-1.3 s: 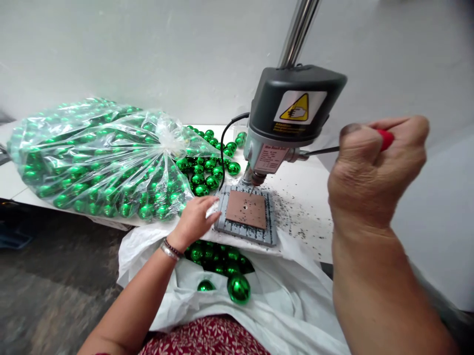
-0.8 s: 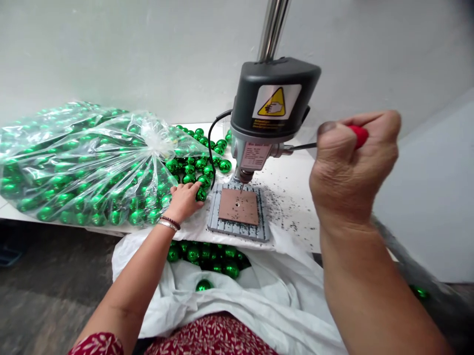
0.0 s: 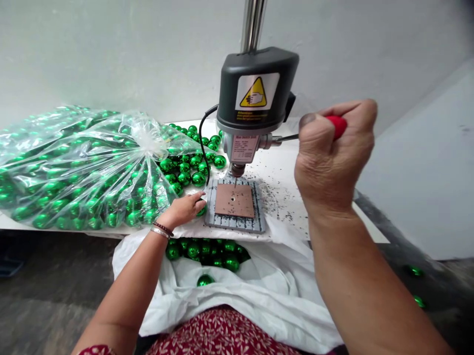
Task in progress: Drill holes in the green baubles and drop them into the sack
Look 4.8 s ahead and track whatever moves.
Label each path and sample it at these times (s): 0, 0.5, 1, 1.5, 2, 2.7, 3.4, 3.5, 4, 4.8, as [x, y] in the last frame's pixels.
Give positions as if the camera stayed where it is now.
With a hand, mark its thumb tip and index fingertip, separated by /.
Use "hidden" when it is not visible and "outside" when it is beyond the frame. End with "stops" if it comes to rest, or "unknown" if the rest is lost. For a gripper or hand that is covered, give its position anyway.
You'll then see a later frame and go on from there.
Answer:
drill press lever with red knob: [335, 126] [335, 128] [335, 127] [334, 128] [332, 127] [331, 127] [333, 128] [333, 126] [332, 131] [324, 159]
shiny green bauble: [200, 207] [216, 199] [218, 202] [220, 187] [226, 191] [225, 191] [231, 194] [233, 195] stops
left hand: [204, 204]/[205, 195] [218, 206]/[219, 187] [220, 210]/[222, 197] [224, 186]/[221, 181] [233, 189]/[228, 186] [233, 194]/[227, 186] [238, 199]/[231, 185] [239, 202]/[232, 185] [241, 202]/[236, 189] [241, 205]/[235, 189]
right hand: [312, 111]/[311, 124] [312, 111]/[313, 124] [312, 110]/[314, 124] [311, 114]/[316, 123] [310, 112]/[312, 121] [312, 108]/[312, 123] [315, 111]/[314, 123] [315, 110]/[313, 122] [307, 122]/[318, 128] [304, 152]/[308, 158]

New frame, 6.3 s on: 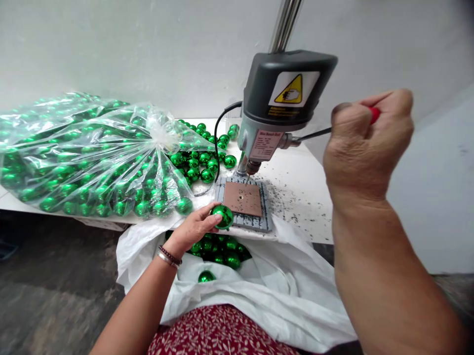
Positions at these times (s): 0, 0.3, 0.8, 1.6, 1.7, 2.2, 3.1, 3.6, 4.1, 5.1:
drill press lever with red knob: [372, 115] [373, 116] [374, 117] [371, 117] [372, 117] [373, 118] [375, 119] [368, 124] [366, 128] [345, 165]
shiny green bauble: [221, 217] [220, 260] hidden hidden hidden hidden hidden hidden hidden hidden
shiny green bauble: [207, 177] [207, 177] [209, 174] [235, 190] [236, 190] [236, 193] [237, 190] [242, 191] stops
left hand: [222, 217]/[224, 206] [206, 193]/[206, 182] [210, 182]/[208, 170] [242, 189]/[236, 186] [244, 191]/[236, 186] [241, 197]/[238, 186] [244, 197]/[239, 181] [248, 198]/[244, 180] stops
right hand: [352, 105]/[343, 116] [348, 108]/[338, 112] [351, 100]/[340, 110] [351, 101]/[351, 117] [353, 102]/[352, 118] [354, 101]/[358, 117] [355, 103]/[362, 119] [339, 107]/[355, 119] [339, 117]/[349, 126] [324, 155]/[323, 162]

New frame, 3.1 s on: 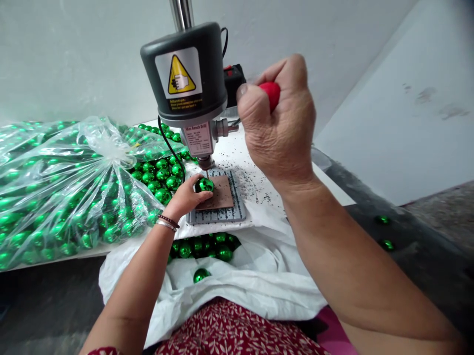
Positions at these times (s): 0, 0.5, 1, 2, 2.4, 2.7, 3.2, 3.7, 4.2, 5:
drill press lever with red knob: [269, 96] [269, 100] [269, 105] [266, 147] [263, 158] [267, 141] [274, 86] [272, 92] [270, 94] [269, 99]
shiny green bauble: [204, 187] [210, 187] [210, 188] [210, 189] [209, 189] [209, 188] [208, 229] hidden hidden hidden
shiny green bauble: [162, 196] [162, 196] [162, 196] [162, 196] [162, 196] [162, 196] [162, 196] [169, 201] [189, 193] [188, 188]
left hand: [211, 193]/[205, 178] [216, 193]/[210, 176] [218, 194]/[209, 176] [218, 196]/[210, 177] [218, 195]/[211, 178] [217, 196]/[212, 179] [202, 217]/[199, 196] [176, 207]/[172, 192] [195, 194]/[198, 186] [196, 184]/[194, 185]
right hand: [245, 83]/[260, 97] [238, 89]/[257, 98] [242, 99]/[255, 106] [247, 141]/[250, 147] [246, 156]/[248, 160] [247, 134]/[252, 138] [251, 87]/[255, 92] [248, 88]/[255, 95] [244, 91]/[254, 97] [242, 86]/[255, 99]

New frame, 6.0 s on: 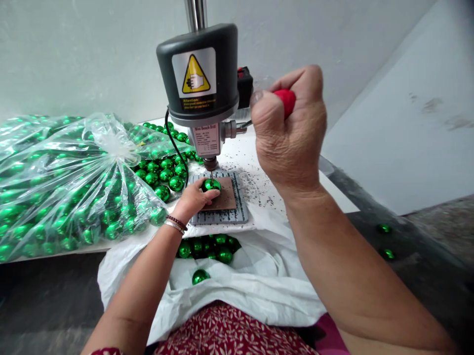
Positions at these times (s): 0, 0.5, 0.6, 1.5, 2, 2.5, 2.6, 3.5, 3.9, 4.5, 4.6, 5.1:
drill press lever with red knob: [283, 103] [282, 120] [281, 128] [263, 176] [286, 94] [285, 101] [284, 101] [281, 108] [283, 108] [282, 109] [282, 109] [281, 115]
shiny green bauble: [211, 188] [212, 189] [212, 190] [208, 192] [201, 205] [214, 282] [214, 282] hidden hidden hidden hidden hidden
shiny green bauble: hidden [176, 185] [176, 185] [176, 185] [176, 185] [178, 182] [179, 182] [195, 195] [204, 187] [213, 190] stops
left hand: [219, 192]/[213, 181] [222, 195]/[216, 183] [221, 195]/[216, 183] [221, 196]/[218, 185] [215, 213]/[213, 193] [175, 189]/[177, 178] [177, 190]/[180, 176] [193, 190]/[193, 183] [209, 188]/[204, 177] [216, 197]/[212, 178] [219, 197]/[215, 178] [221, 194]/[216, 182]
right hand: [252, 93]/[270, 102] [260, 112]/[269, 118] [261, 121]/[269, 127] [251, 166]/[253, 167] [261, 88]/[267, 97] [259, 96]/[267, 101] [258, 97]/[266, 103] [254, 101]/[263, 106] [256, 98]/[266, 106] [257, 97]/[264, 106] [257, 97]/[265, 107] [256, 107]/[265, 114]

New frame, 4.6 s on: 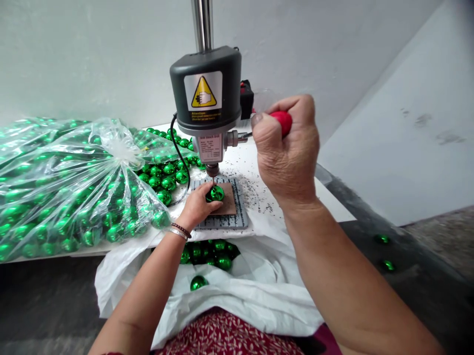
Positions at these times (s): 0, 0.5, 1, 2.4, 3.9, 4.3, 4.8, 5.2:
drill press lever with red knob: [281, 123] [280, 128] [278, 141] [282, 110] [275, 130] [277, 129] [279, 100] [279, 101]
shiny green bauble: [216, 195] [215, 195] [217, 195] [215, 211] [212, 278] stops
shiny green bauble: hidden hidden hidden hidden [185, 197] [198, 197] [206, 194] [210, 194]
left hand: [220, 202]/[216, 183] [221, 200]/[217, 187] [221, 200]/[216, 186] [216, 227]/[215, 206] [167, 191]/[185, 193] [199, 196]/[199, 191] [213, 193]/[209, 188] [218, 200]/[211, 184]
right hand: [258, 112]/[265, 120] [257, 120]/[265, 127] [262, 138]/[263, 145] [263, 109]/[262, 116] [254, 124]/[259, 130] [257, 123]/[260, 127] [260, 92]/[263, 106] [258, 95]/[265, 105]

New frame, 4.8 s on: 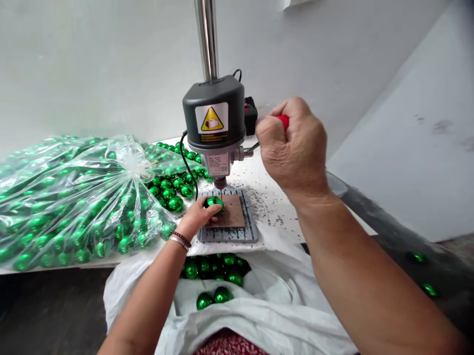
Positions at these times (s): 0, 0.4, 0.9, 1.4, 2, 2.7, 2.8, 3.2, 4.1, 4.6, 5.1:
drill press lever with red knob: [281, 122] [282, 123] [283, 137] [284, 155] [278, 178] [283, 121] [283, 121] [284, 130] [284, 139] stops
shiny green bauble: [214, 206] [218, 206] [222, 207] [224, 207] [225, 206] [219, 213] [218, 228] [208, 291] hidden hidden hidden
shiny green bauble: [176, 204] [176, 204] [176, 204] [176, 204] [176, 204] [176, 204] [176, 204] [177, 205] [204, 209] [213, 206] [219, 206]
left hand: [221, 206]/[217, 200] [226, 212]/[219, 196] [230, 215]/[224, 198] [230, 216]/[224, 198] [230, 216]/[224, 199] [225, 224]/[221, 208] [222, 242]/[220, 220] [178, 208]/[179, 200] [198, 201]/[202, 199] [218, 209]/[215, 200] [223, 214]/[219, 196]
right hand: [263, 116]/[267, 127] [262, 118]/[269, 126] [265, 130]/[270, 138] [264, 146]/[270, 153] [261, 166]/[267, 173] [257, 119]/[265, 126] [257, 121]/[265, 126] [259, 128]/[267, 131] [261, 133]/[270, 139] stops

